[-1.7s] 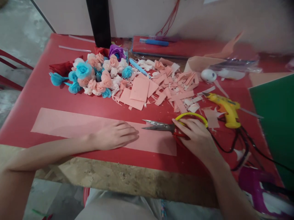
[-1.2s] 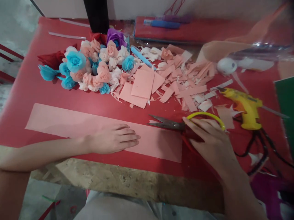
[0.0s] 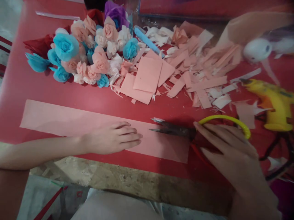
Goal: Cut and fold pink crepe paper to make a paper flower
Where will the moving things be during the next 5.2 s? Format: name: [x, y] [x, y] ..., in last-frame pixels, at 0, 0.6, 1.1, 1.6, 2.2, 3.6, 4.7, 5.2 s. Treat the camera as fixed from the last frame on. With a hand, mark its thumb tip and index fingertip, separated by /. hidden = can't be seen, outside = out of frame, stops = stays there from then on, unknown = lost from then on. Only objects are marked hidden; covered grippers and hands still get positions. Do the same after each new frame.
scissors with red and yellow handles: [192, 133] [191, 132] [193, 132] [195, 131] [209, 130] [212, 125] [196, 64] [196, 64]
long pink crepe paper strip: [99, 126] [100, 126] [100, 126] [100, 126] [101, 132] [102, 133] [96, 129] [156, 129]
left hand: [128, 142]/[139, 142] [128, 142]/[140, 142] [128, 142]/[140, 143] [128, 143]/[139, 143] [127, 125]/[132, 116] [140, 127]/[140, 129] [137, 118]/[139, 123] [113, 119]/[116, 119]

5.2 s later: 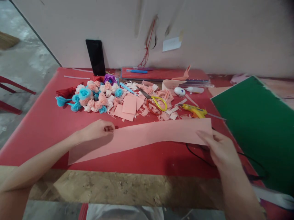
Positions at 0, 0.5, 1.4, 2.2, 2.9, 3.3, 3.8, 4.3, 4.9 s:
long pink crepe paper strip: [140, 136] [122, 143] [105, 141] stops
left hand: [111, 132]/[113, 133] [124, 136]/[128, 134] [118, 146]/[130, 135] [116, 148]/[127, 135] [118, 150]/[129, 136] [129, 158]/[142, 147] stops
right hand: [195, 130]/[197, 130] [154, 137]/[149, 132] [136, 166]/[135, 145] [140, 168]/[139, 147] [140, 167]/[138, 146] [139, 167]/[138, 146] [140, 167]/[138, 147] [154, 165]/[148, 145] [161, 162]/[153, 146]

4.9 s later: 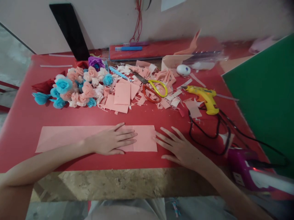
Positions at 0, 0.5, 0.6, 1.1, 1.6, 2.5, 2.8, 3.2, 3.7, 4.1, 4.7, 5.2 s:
long pink crepe paper strip: [97, 138] [97, 137] [97, 137] [94, 138] [91, 137] [90, 137] [91, 137] [94, 138] [86, 138] [96, 134] [99, 141] [108, 148]
left hand: [124, 153]/[136, 141] [122, 154]/[135, 141] [121, 154]/[134, 141] [116, 154]/[130, 141] [116, 154]/[130, 142] [116, 155]/[130, 142] [117, 155]/[130, 142] [116, 155]/[130, 142] [118, 155]/[131, 141] [127, 150]/[136, 134] [109, 138]/[115, 132] [122, 138]/[127, 132]
right hand: [161, 155]/[151, 139] [162, 154]/[152, 143] [161, 157]/[152, 144] [158, 159]/[145, 149] [154, 155]/[146, 143] [156, 152]/[148, 142] [148, 138]/[140, 123] [136, 145]/[141, 125] [156, 132]/[153, 129] [147, 131]/[154, 133] [149, 131]/[155, 121] [158, 116]/[166, 107]

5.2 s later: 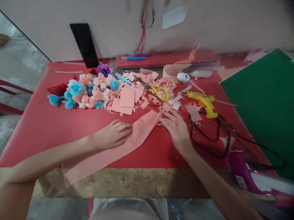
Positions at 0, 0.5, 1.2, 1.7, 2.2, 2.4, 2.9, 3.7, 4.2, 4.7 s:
left hand: [127, 138]/[131, 132] [131, 135]/[135, 130] [142, 138]/[147, 131] [146, 119]/[154, 117] [163, 120]/[159, 119] [163, 118]/[158, 119] [160, 117]/[156, 119] [158, 118]/[155, 121] [159, 121]/[156, 124] [152, 111]/[148, 114]
right hand: [161, 118]/[168, 110] [161, 119]/[170, 110] [164, 115]/[158, 113] [164, 117]/[158, 114] [161, 121]/[154, 122] [162, 121]/[156, 123] [162, 124]/[156, 123] [161, 123]/[158, 124] [160, 123]/[158, 125] [165, 124]/[162, 127]

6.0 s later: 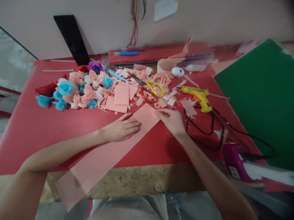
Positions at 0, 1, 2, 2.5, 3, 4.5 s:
long pink crepe paper strip: [113, 150] [114, 148] [109, 151] [108, 153] [107, 153] [103, 158]
left hand: [135, 133]/[140, 130] [134, 133]/[139, 131] [134, 133]/[140, 129] [135, 133]/[139, 128] [134, 133]/[136, 131] [116, 150]/[123, 143]
right hand: [155, 112]/[155, 113] [150, 114]/[146, 116] [146, 122]/[139, 113] [144, 125]/[134, 117] [140, 135]/[130, 121] [129, 147]/[126, 130]

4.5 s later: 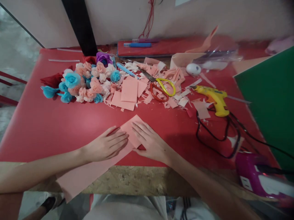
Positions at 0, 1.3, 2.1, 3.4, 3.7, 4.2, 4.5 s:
long pink crepe paper strip: [107, 155] [110, 150] [121, 137] [120, 143] [120, 143] [117, 145] [113, 147]
left hand: [120, 148]/[127, 141] [126, 140]/[133, 130] [145, 124]/[153, 118] [142, 135]/[149, 129] stops
right hand: [133, 146]/[131, 128] [137, 136]/[140, 121] [166, 106]/[161, 111] [171, 108]/[165, 110] [161, 123]/[159, 128] [158, 125]/[153, 125] [154, 131]/[148, 118]

